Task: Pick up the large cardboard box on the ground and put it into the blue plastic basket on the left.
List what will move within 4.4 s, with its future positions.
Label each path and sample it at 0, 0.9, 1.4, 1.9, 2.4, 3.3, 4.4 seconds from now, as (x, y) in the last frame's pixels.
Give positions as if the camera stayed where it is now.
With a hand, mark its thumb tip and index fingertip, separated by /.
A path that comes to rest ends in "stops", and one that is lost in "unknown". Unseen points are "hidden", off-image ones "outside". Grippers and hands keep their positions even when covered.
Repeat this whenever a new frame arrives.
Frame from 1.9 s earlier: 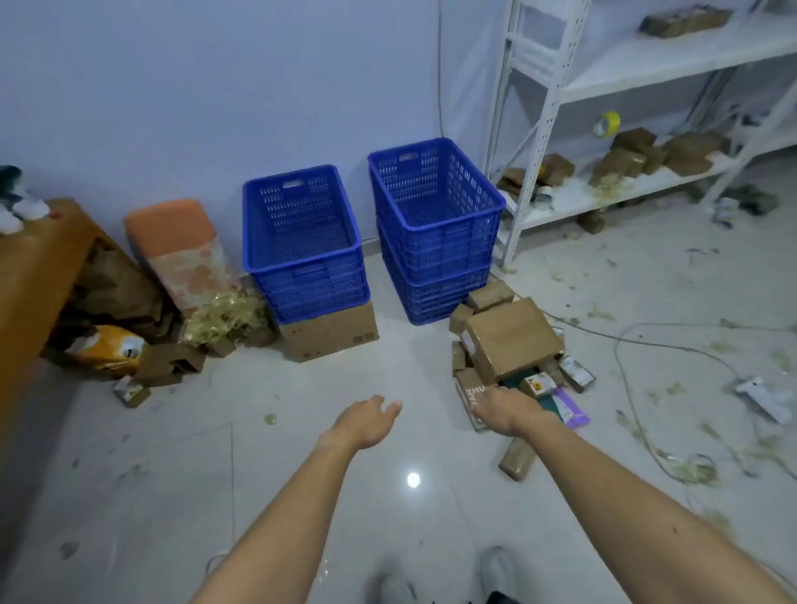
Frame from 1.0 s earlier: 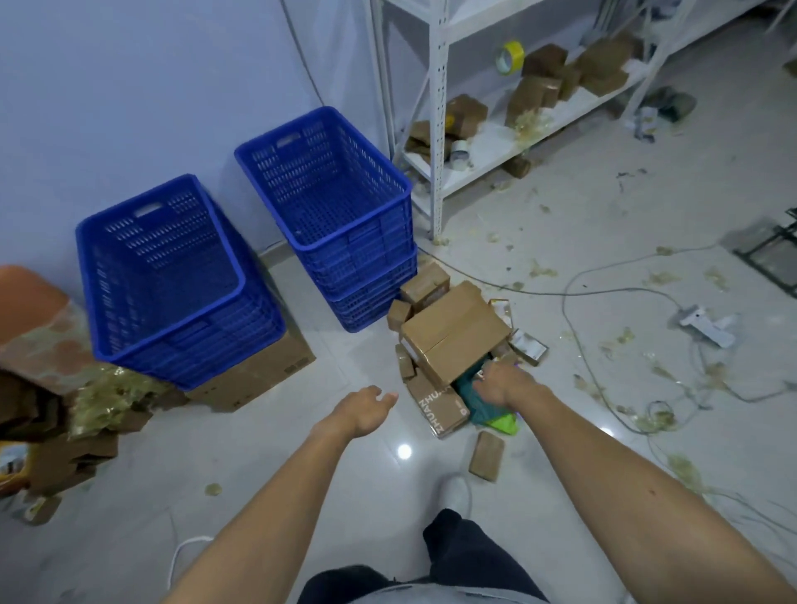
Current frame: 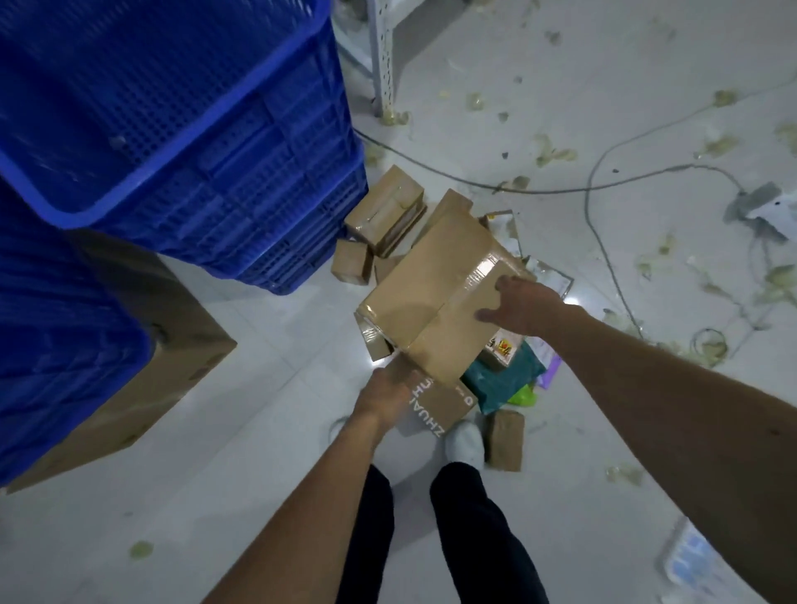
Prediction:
large plain cardboard box: (442, 296) (439, 294) (428, 291) (394, 294) (262, 338) hidden outside
left hand: (414, 366)/(397, 367) (441, 329)/(393, 332) (415, 317)/(367, 326) (369, 322)/(309, 333) (151, 421)/(37, 439) unknown
right hand: (473, 311)/(500, 285) (468, 277)/(496, 243) (455, 276)/(491, 246) (441, 277)/(483, 232) (351, 298)/(440, 192) unknown

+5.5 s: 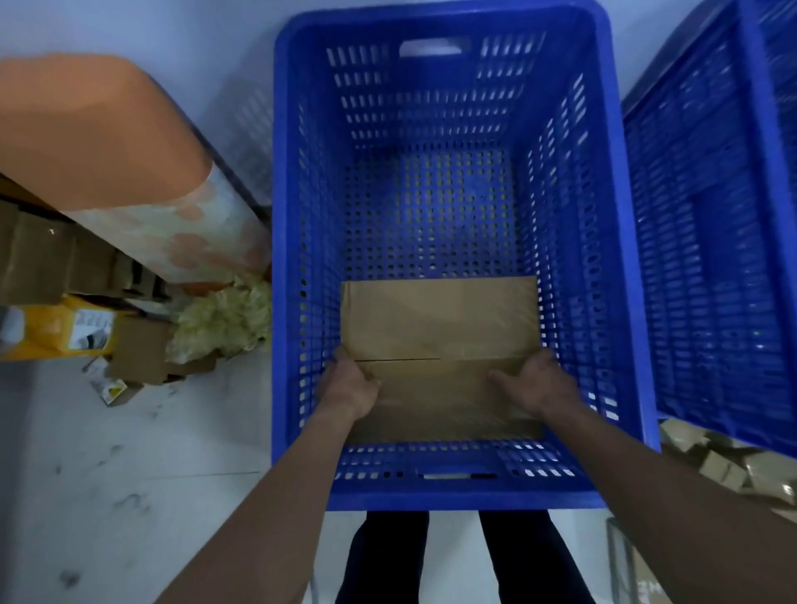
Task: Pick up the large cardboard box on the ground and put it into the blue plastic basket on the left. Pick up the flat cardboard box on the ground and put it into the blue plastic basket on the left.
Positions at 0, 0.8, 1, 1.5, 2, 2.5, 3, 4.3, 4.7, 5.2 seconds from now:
flat cardboard box with ZHUAN lettering: (664, 593) (664, 593) (664, 593) (664, 593) (664, 593) (664, 593) (664, 593) outside outside outside
left hand: (378, 377)/(341, 347) (461, 407)/(408, 361) (518, 441)/(453, 383) outside outside outside outside (688, 603)/(683, 571) outside outside
right hand: (492, 367)/(550, 350) (544, 407)/(553, 392) (595, 438)/(602, 408) outside outside outside outside outside outside outside

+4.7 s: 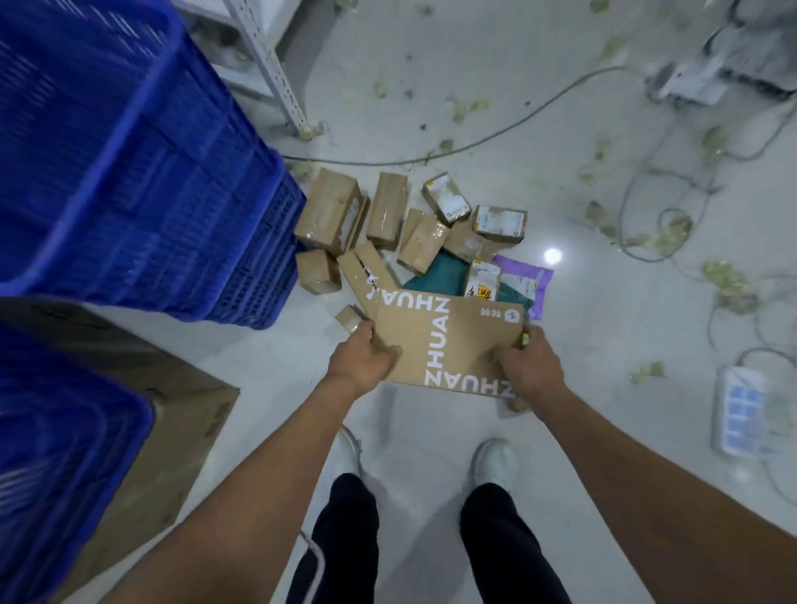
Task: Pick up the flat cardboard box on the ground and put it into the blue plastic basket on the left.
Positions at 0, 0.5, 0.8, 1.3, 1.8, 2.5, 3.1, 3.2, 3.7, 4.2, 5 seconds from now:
flat cardboard box with ZHUAN lettering: (448, 342) (355, 304) outside hidden outside outside outside outside outside outside outside
left hand: (398, 345)/(381, 324) (234, 381)/(195, 350) outside unknown
right hand: (496, 346)/(514, 329) (492, 291)/(507, 211) outside/(25, 167) unknown

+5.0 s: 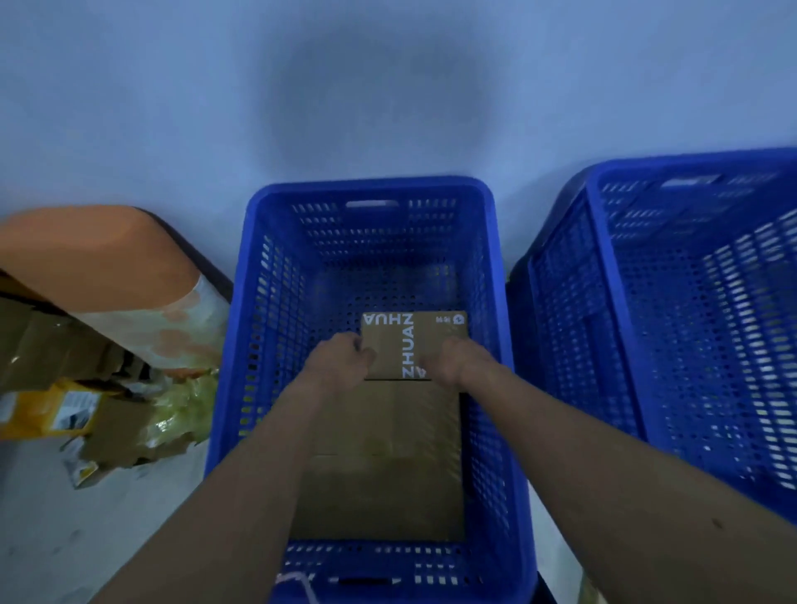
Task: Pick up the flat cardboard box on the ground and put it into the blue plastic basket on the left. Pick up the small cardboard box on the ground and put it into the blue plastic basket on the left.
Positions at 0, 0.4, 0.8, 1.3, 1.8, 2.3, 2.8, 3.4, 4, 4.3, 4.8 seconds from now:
small cardboard box with white shipping label: (655, 585) (655, 585) (655, 585) (655, 585) (655, 585) (655, 585) (655, 585) (645, 597) outside outside outside
left hand: (373, 348)/(365, 354) (418, 368)/(411, 357) outside/(613, 602) outside outside outside outside outside/(716, 594) outside/(671, 602) outside/(651, 587) outside
right hand: (425, 359)/(439, 357) (479, 395)/(500, 394) outside outside outside outside outside outside outside outside outside

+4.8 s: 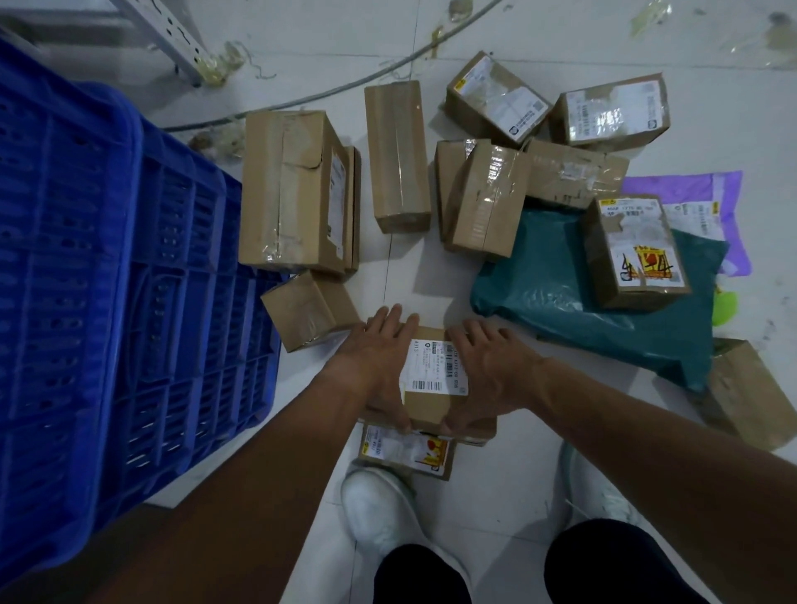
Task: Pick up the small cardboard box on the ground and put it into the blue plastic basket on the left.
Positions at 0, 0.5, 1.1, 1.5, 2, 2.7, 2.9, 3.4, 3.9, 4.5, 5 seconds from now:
small cardboard box with white shipping label: (431, 381) (433, 373) hidden hidden hidden hidden hidden hidden outside outside outside

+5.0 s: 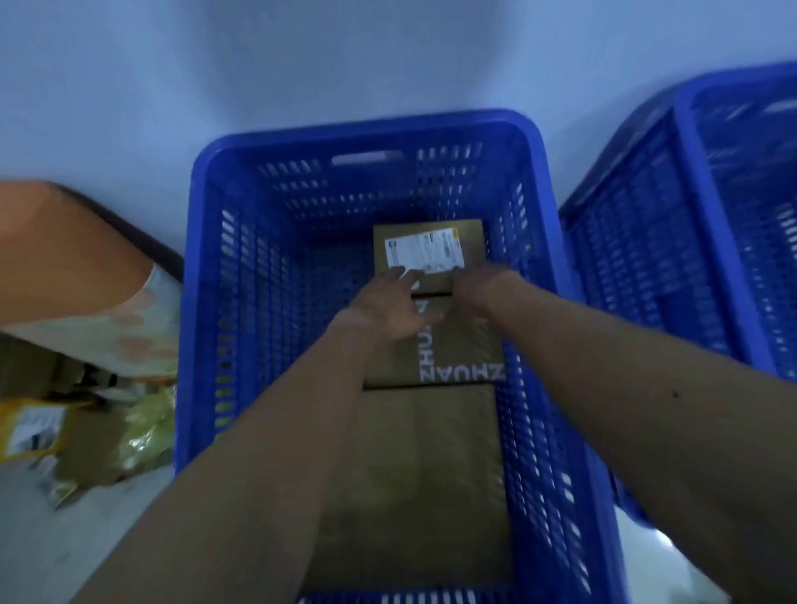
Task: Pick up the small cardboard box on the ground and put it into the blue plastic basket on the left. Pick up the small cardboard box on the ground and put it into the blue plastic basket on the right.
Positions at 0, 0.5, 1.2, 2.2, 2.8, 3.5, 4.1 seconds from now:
tiny cardboard box with white and orange label: (601, 602) (601, 602) (601, 602) (601, 602) (601, 602) outside outside
left hand: (445, 312)/(421, 267) (527, 440)/(440, 333) unknown
right hand: (456, 311)/(459, 280) (572, 439)/(575, 332) unknown

